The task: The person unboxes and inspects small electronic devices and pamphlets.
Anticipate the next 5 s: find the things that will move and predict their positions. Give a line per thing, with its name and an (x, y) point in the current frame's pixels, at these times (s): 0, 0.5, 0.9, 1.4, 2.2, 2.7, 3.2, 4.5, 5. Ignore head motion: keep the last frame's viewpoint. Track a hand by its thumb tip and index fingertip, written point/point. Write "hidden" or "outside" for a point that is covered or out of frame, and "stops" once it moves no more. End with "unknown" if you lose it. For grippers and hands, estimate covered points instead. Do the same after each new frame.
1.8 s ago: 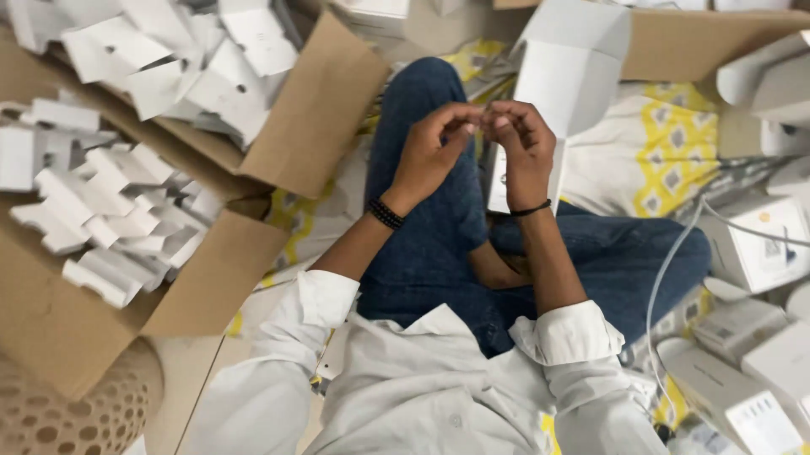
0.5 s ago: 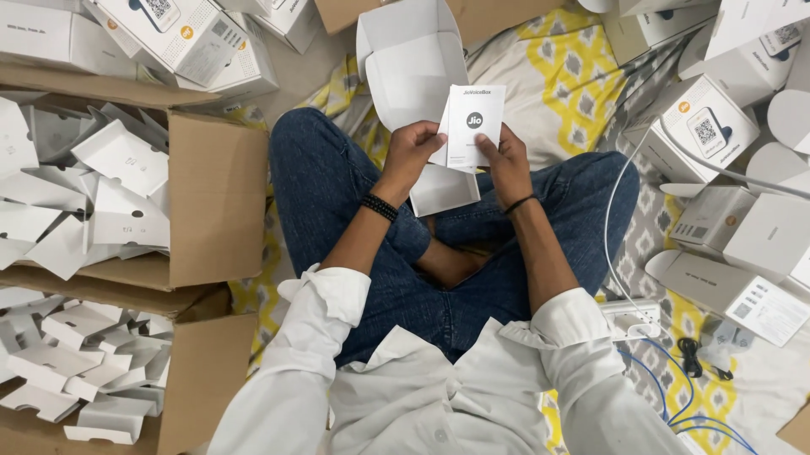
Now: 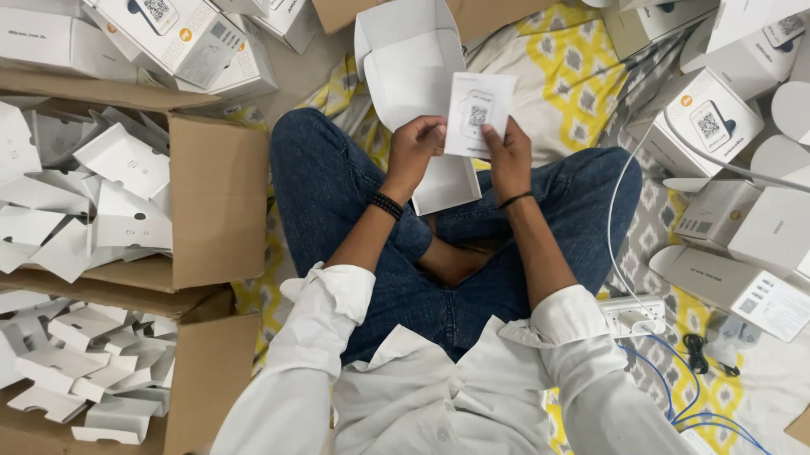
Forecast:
white Jio product box: (430, 133) (430, 133) (430, 133) (430, 133) (443, 172) (390, 128) hidden outside outside
white Jio product box: (699, 124) (699, 124) (699, 124) (699, 124) (699, 124) (699, 124) hidden (665, 141) (562, 121)
QR code card: (477, 115) (495, 110) (482, 110) hidden hidden hidden hidden hidden hidden
left hand: (443, 129)/(448, 125) (423, 156)/(423, 154) (471, 131)/(464, 132) (367, 86)/(346, 72) (401, 115)/(404, 123) (351, 115)/(333, 82) outside (609, 151)/(607, 153) (499, 145)/(498, 144)
right hand: (485, 124)/(480, 119) (504, 121)/(499, 112) (492, 124)/(484, 115) outside (488, 120)/(484, 112) (412, 130)/(413, 79) outside (659, 163)/(719, 156) (574, 154)/(629, 98)

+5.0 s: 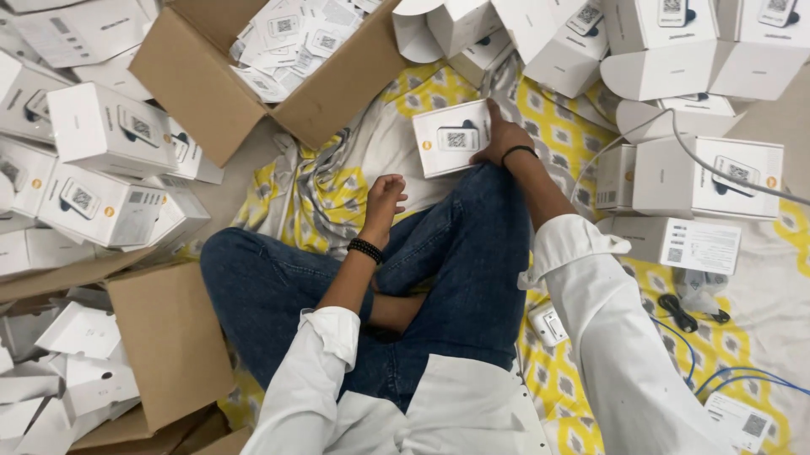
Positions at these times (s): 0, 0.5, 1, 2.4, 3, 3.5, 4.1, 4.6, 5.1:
white Jio product box: (453, 138) (381, 178) (396, 191) (380, 170) (374, 168) (339, 164) (356, 172) (357, 178) (335, 186)
flat white cardboard insert: hidden hidden hidden hidden hidden (367, 180) (376, 195) (368, 197) outside
left hand: (401, 182)/(403, 180) (352, 199)/(336, 193) (387, 214)/(391, 216) (362, 205)/(343, 192) (351, 197)/(349, 195) (240, 137)/(212, 120) (375, 223)/(353, 182) (368, 232)/(340, 185) (5, 377)/outside
right hand: (473, 162)/(495, 98) (396, 207)/(419, 151) (410, 184)/(431, 174) (449, 150)/(423, 164) (388, 217)/(376, 187) (384, 246)/(382, 228) (382, 251)/(377, 238) (374, 261)/(368, 247) (101, 383)/(49, 342)

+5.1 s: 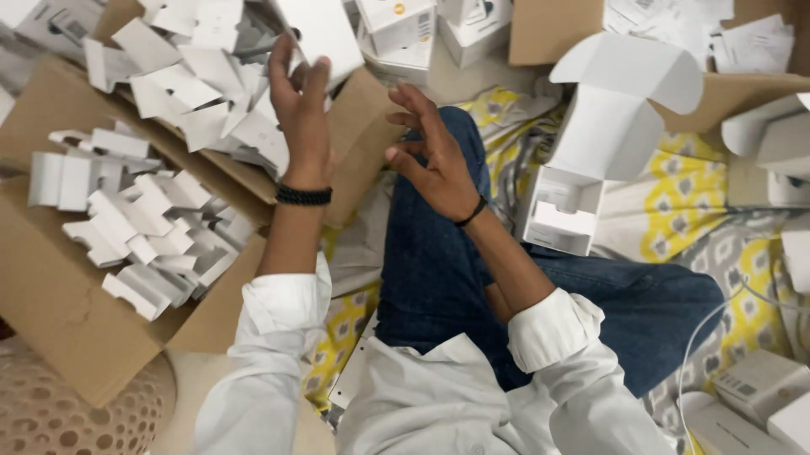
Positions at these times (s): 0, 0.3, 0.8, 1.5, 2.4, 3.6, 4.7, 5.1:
bunch of Jio pamphlets: hidden hidden hidden (553, 208) (553, 208) (556, 212) (619, 211) (612, 203)
flat white cardboard insert: (316, 32) (289, 86) hidden hidden hidden hidden hidden hidden
folded white cardboard tray: (563, 221) (563, 221) (599, 217) (441, 160) hidden hidden hidden hidden
left hand: (325, 68)/(291, 38) (287, 69)/(259, 42) (596, 234)/(610, 204) (442, 164)/(427, 124) (514, 152)/(518, 135) (550, 213)/(562, 204) (602, 194)/(603, 193) (615, 191)/(623, 194)
right hand: (392, 153)/(406, 88) (400, 169)/(396, 141) (628, 231)/(632, 223) (474, 167)/(477, 136) (568, 177)/(567, 167) (641, 224)/(634, 216) (620, 222)/(628, 211) (613, 208)/(609, 197)

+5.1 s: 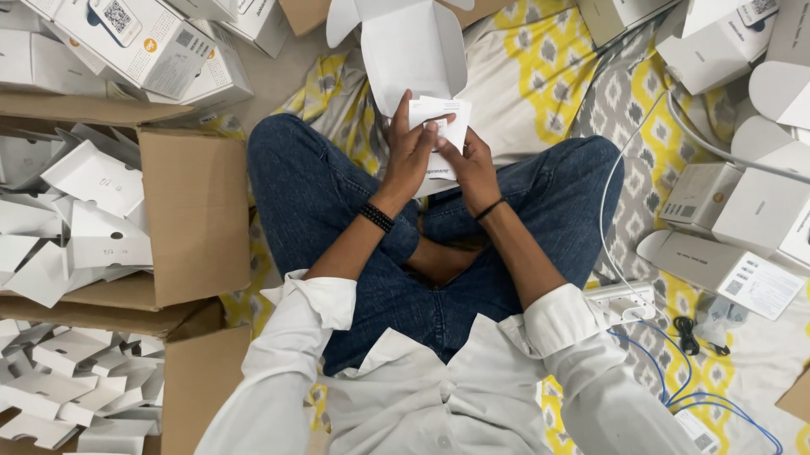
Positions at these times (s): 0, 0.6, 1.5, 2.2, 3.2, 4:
white Jio product box: (420, 101) (420, 101) (441, 168) (256, 123) hidden hidden
left hand: (429, 124)/(447, 116) (369, 79)/(364, 67) (419, 144)/(407, 127) (112, 158)/(142, 112) (267, 109)/(284, 104) (650, 157)/(646, 152)
right hand: (443, 138)/(436, 127) outside (467, 138)/(477, 122) (280, 119)/(261, 101) (338, 110)/(328, 92) (740, 157)/(781, 149)

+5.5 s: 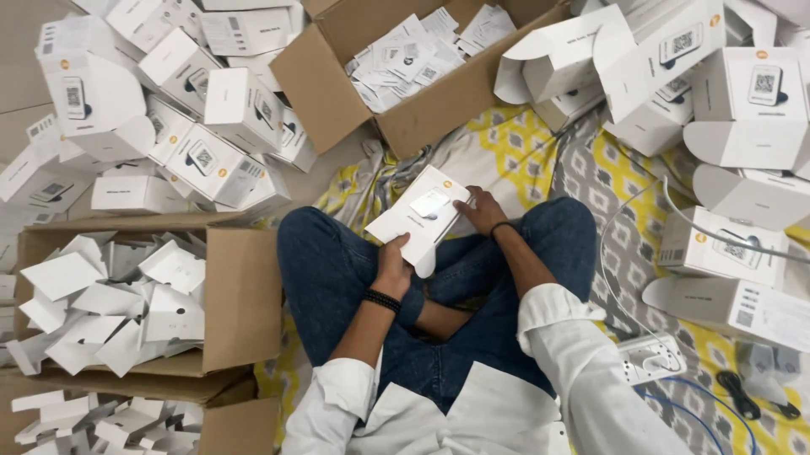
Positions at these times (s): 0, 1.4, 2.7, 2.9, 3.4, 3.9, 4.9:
white Jio product box: (420, 217) (446, 197) (401, 214) (401, 214) (401, 214) (426, 214) (427, 204)
flat white cardboard insert: hidden (453, 216) (73, 284) (118, 242) (170, 228) (193, 281) (193, 281)
folded white cardboard tray: hidden hidden (425, 234) (425, 234) (425, 234) (425, 234) (431, 202)
left hand: (408, 234)/(411, 228) (441, 233)/(453, 196) (107, 297)/(60, 309) (145, 275)/(127, 279) (206, 249)/(190, 248) (267, 240)/(247, 222) (423, 215)/(418, 198)
right hand: (457, 204)/(469, 185) (477, 246)/(476, 239) (203, 292)/(188, 260) (250, 274)/(235, 246) (424, 195)/(424, 188) (435, 210)/(433, 200) (459, 194)/(455, 191)

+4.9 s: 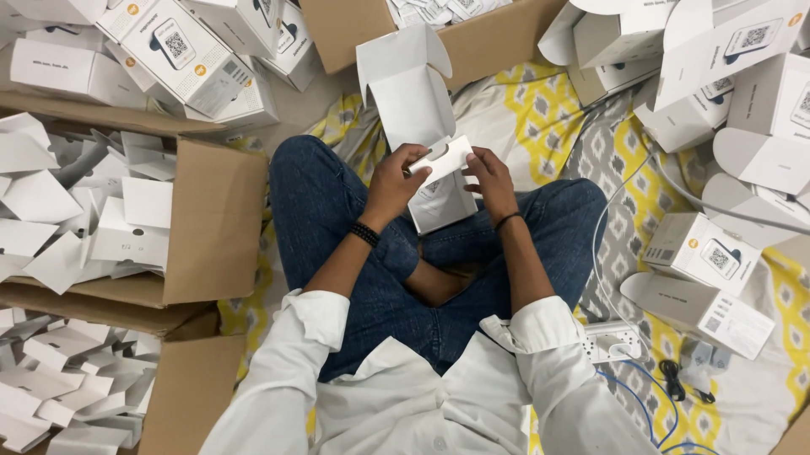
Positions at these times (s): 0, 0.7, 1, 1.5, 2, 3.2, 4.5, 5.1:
Jio logo pamphlet: (437, 196) (437, 196) (437, 196) (437, 196) (434, 184) (458, 178) (456, 175) (511, 158)
folded white cardboard tray: (440, 161) (393, 142) (180, 198) outside hidden hidden hidden hidden
left hand: (429, 173)/(426, 153) (389, 190)/(384, 170) (213, 251)/(185, 238) (35, 370)/outside (419, 184)/(423, 178) (451, 172)/(452, 168) (435, 165)/(435, 163) (444, 178)/(447, 170)
right hand: (470, 156)/(465, 152) (423, 170)/(439, 151) (252, 210)/(249, 178) (162, 294)/(131, 269) (460, 172)/(459, 164) (460, 180)/(466, 170) (489, 181)/(507, 181) (519, 166)/(527, 163)

